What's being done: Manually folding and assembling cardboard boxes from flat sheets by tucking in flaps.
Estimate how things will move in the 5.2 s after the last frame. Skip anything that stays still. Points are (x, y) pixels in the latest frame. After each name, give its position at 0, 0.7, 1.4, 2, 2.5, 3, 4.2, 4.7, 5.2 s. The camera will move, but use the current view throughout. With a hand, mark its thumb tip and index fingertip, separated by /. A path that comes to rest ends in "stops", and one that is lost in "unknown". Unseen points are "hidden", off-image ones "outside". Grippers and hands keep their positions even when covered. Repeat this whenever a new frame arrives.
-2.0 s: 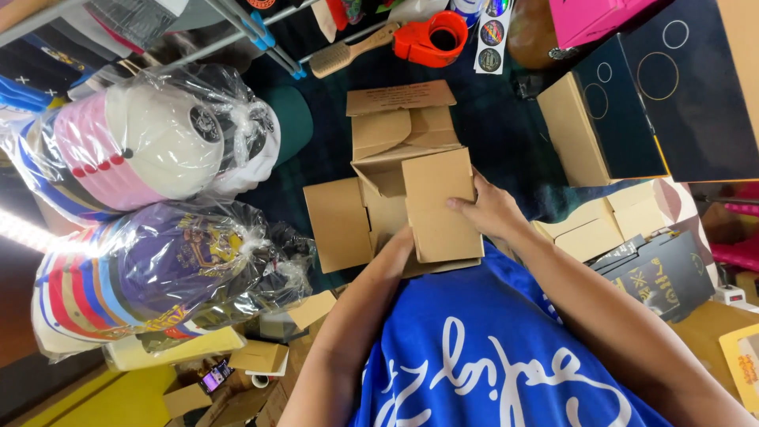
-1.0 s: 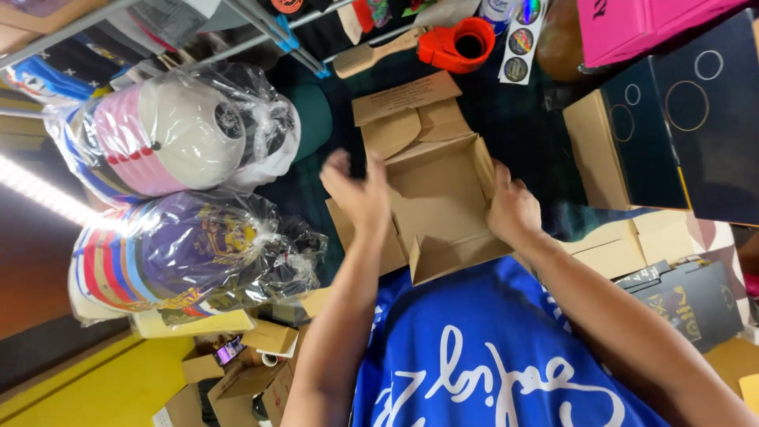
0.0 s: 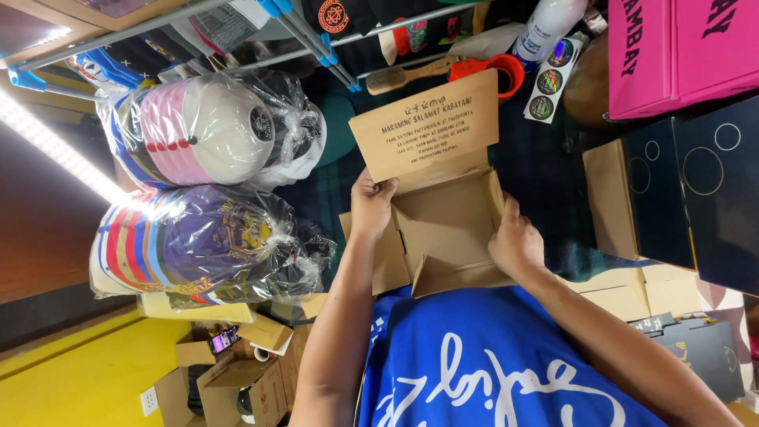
brown cardboard mailer box: (439, 204) (448, 238) (457, 237) (452, 187) (456, 188) (456, 192) (458, 198) (462, 193) (472, 191)
left hand: (398, 178)/(395, 159) (395, 216)/(409, 217) (395, 209)/(395, 183) (407, 188)/(411, 149) (416, 199)/(412, 163) (407, 203)/(397, 170) (392, 237)/(363, 185) (424, 235)/(406, 192) (436, 230)/(426, 199)
right hand: (499, 235)/(507, 199) (494, 227)/(504, 197) (508, 221)/(510, 198) (512, 208)/(522, 170) (412, 264)/(424, 255) (414, 255)/(400, 202) (414, 256)/(405, 200) (415, 228)/(416, 197) (463, 180)/(438, 196)

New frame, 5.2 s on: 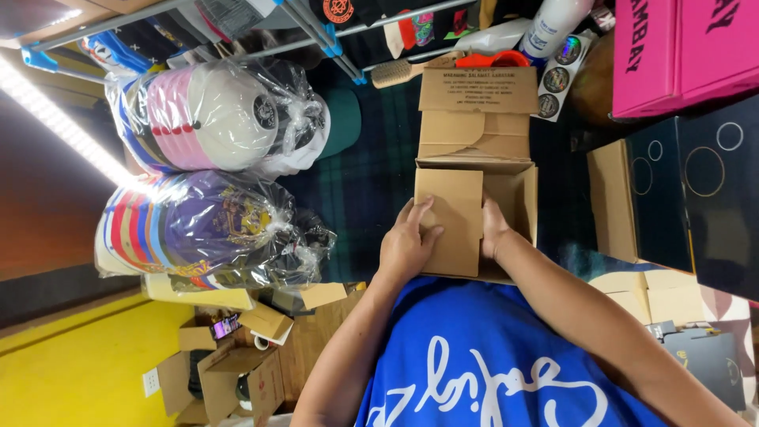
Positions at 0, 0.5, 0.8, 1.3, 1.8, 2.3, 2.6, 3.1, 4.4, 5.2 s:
brown cardboard mailer box: (477, 190) (471, 185) (466, 185) (461, 195) (448, 202) (446, 183) (446, 182) (446, 182) (450, 201) (463, 236)
left hand: (439, 228)/(430, 197) (423, 219)/(401, 177) (421, 214)/(405, 194) (417, 181)/(410, 171) (410, 175)/(399, 164) (438, 173)/(379, 115) (437, 171)/(372, 113) (428, 173)/(361, 128) (390, 197)/(391, 162) (421, 256)/(380, 202)
right hand: (468, 178)/(443, 194) (414, 208)/(428, 205) (417, 199)/(417, 209) (395, 272)/(416, 264) (462, 160)/(477, 134) (450, 166)/(507, 101) (444, 169)/(518, 100) (438, 167)/(521, 109) (507, 223)/(503, 194) (504, 259)/(513, 232)

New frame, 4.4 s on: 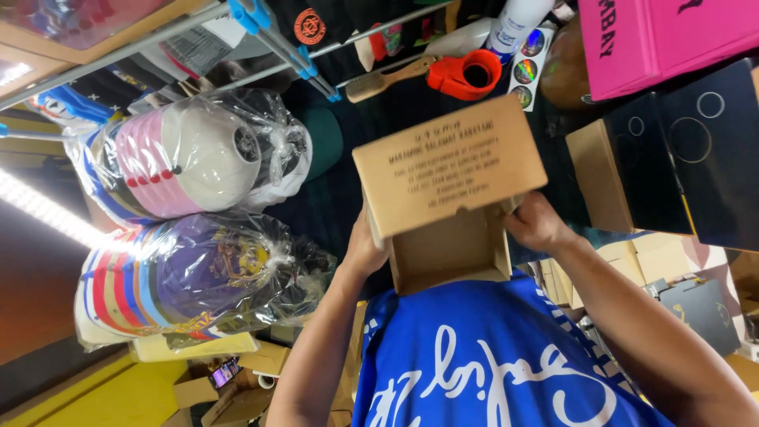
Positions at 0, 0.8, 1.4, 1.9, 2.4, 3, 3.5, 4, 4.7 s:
brown cardboard mailer box: (448, 202) (467, 234) (489, 234) (480, 237) (453, 215) (453, 223) (444, 222) (449, 220) (455, 231)
left hand: (392, 208)/(384, 173) (430, 261)/(381, 215) (457, 247)/(429, 222) (440, 276)/(428, 240) (389, 259)/(383, 211) (414, 292)/(428, 257) (418, 290)/(386, 253) (403, 270)/(380, 233) (368, 281)/(378, 229)
right hand: (504, 214)/(495, 186) (509, 249)/(514, 221) (517, 235)/(526, 209) (521, 231)/(529, 201) (521, 227)/(518, 220) (506, 259)/(485, 250) (507, 256)/(508, 236) (502, 258)/(494, 235) (524, 222)/(506, 234)

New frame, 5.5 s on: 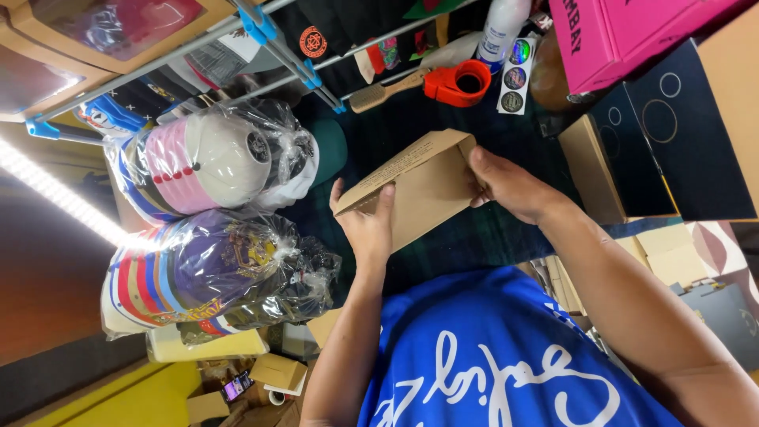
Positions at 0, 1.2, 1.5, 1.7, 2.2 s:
brown cardboard mailer box: (415, 187) (404, 166) (401, 166) (403, 167) (405, 176)
left hand: (401, 192)/(338, 179) (356, 196)/(325, 152) (358, 214)/(329, 159) (375, 238)/(342, 176) (377, 239)/(361, 200)
right hand: (473, 147)/(452, 167) (463, 142)/(474, 137) (456, 147)/(465, 141) (456, 153)/(452, 134) (446, 163)/(442, 110)

